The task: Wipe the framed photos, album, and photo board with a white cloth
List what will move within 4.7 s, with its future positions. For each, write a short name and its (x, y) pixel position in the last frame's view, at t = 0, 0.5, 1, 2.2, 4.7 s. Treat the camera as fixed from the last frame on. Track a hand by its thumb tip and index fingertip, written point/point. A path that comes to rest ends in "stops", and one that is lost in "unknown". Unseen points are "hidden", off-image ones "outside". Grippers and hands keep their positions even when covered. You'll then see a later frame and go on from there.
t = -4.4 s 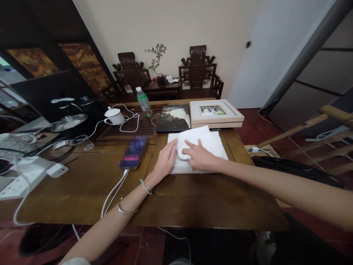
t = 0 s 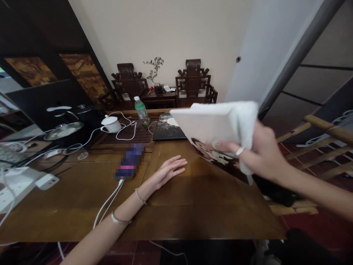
white cloth: (243, 125) (249, 150) (248, 149) (224, 166) (224, 166)
white photo board with couple portrait: (212, 140) (211, 156) (199, 157) (167, 105) (169, 127)
dark wedding photo board: (170, 127) (170, 127) (170, 127) (171, 128) (167, 185)
left hand: (180, 161)/(183, 155) (174, 165)/(183, 154) (172, 163)/(180, 153) (170, 143)/(169, 140) (155, 219)/(154, 205)
right hand: (227, 141)/(226, 133) (235, 140)/(226, 137) (253, 131)/(246, 129) (187, 115)/(171, 107) (171, 139)/(167, 130)

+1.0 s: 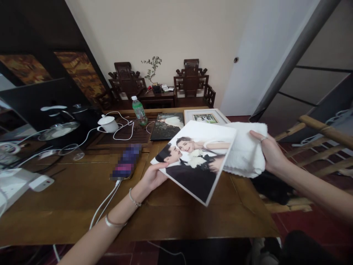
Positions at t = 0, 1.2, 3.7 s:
white cloth: (244, 149) (220, 166) (220, 166)
white photo board with couple portrait: (196, 158) (164, 106) (167, 127)
dark wedding photo board: (168, 126) (168, 129) (164, 185)
left hand: (169, 163)/(177, 154) (168, 144)/(167, 140) (152, 220)/(151, 206)
right hand: (249, 132)/(243, 129) (184, 115)/(169, 108) (169, 139)/(165, 130)

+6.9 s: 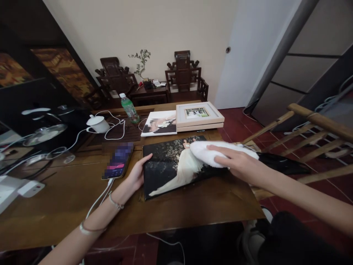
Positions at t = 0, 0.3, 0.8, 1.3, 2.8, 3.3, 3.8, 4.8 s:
white cloth: (221, 153) (217, 156) (225, 138) (209, 152) (205, 142) (206, 142) (210, 155) (210, 164)
dark wedding photo board: (176, 161) (181, 155) (185, 154) stops
right hand: (233, 162)/(214, 164) (227, 171)/(207, 172) (225, 142)/(223, 137) (214, 167)/(204, 171) (213, 154)/(202, 155) (215, 155)/(203, 156) (221, 171)/(207, 172) (220, 184)/(203, 184)

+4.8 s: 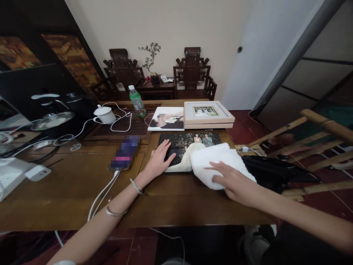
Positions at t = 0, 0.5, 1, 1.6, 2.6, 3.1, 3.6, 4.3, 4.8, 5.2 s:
white cloth: (220, 164) (203, 134) (207, 170) (198, 136) (192, 139) (197, 156) (184, 145) (200, 139) (178, 134) (216, 135)
right hand: (230, 185)/(211, 184) (206, 147)/(192, 145) (215, 194)/(195, 192) (198, 148)/(186, 146) (192, 155)/(178, 151) (198, 175)/(181, 172) (180, 159)/(167, 158) (201, 149)/(189, 149) (178, 137)/(169, 139) (222, 147)/(210, 147)

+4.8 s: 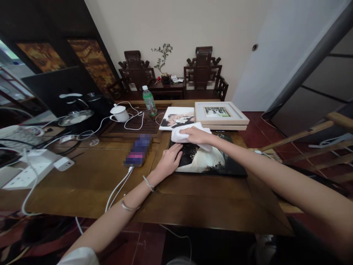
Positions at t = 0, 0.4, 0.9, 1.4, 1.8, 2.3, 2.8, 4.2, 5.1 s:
white cloth: (190, 135) (229, 138) (230, 167) (226, 137) (238, 170) (227, 136) (237, 167) (236, 176) (216, 154)
right hand: (190, 138)/(180, 139) (235, 150)/(223, 149) (243, 192)/(225, 192) (232, 151)/(219, 148) (251, 197)/(232, 196) (233, 149)/(224, 149) (250, 193)/(231, 190) (252, 209)/(230, 205) (219, 173)/(201, 167)

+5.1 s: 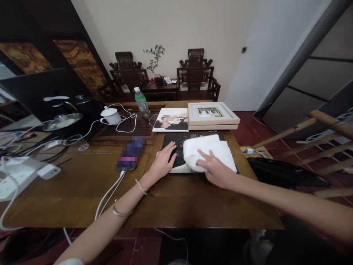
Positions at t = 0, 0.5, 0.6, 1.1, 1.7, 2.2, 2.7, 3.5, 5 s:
white cloth: (208, 153) (204, 151) (201, 142) (201, 149) (198, 143) (195, 142) (204, 163) (194, 170) (231, 156)
left hand: (176, 155)/(178, 146) (176, 154)/(176, 144) (175, 154)/(176, 144) (172, 154)/(176, 144) (172, 154)/(176, 144) (172, 154)/(176, 144) (172, 154)/(176, 144) (167, 146)/(173, 139) (175, 154)/(179, 147)
right hand: (212, 172)/(195, 167) (205, 166)/(191, 163) (201, 154)/(189, 152) (201, 165)/(187, 161) (199, 155)/(187, 154) (192, 153)/(182, 151) (210, 183)/(193, 182) (200, 193)/(184, 196) (238, 177)/(221, 173)

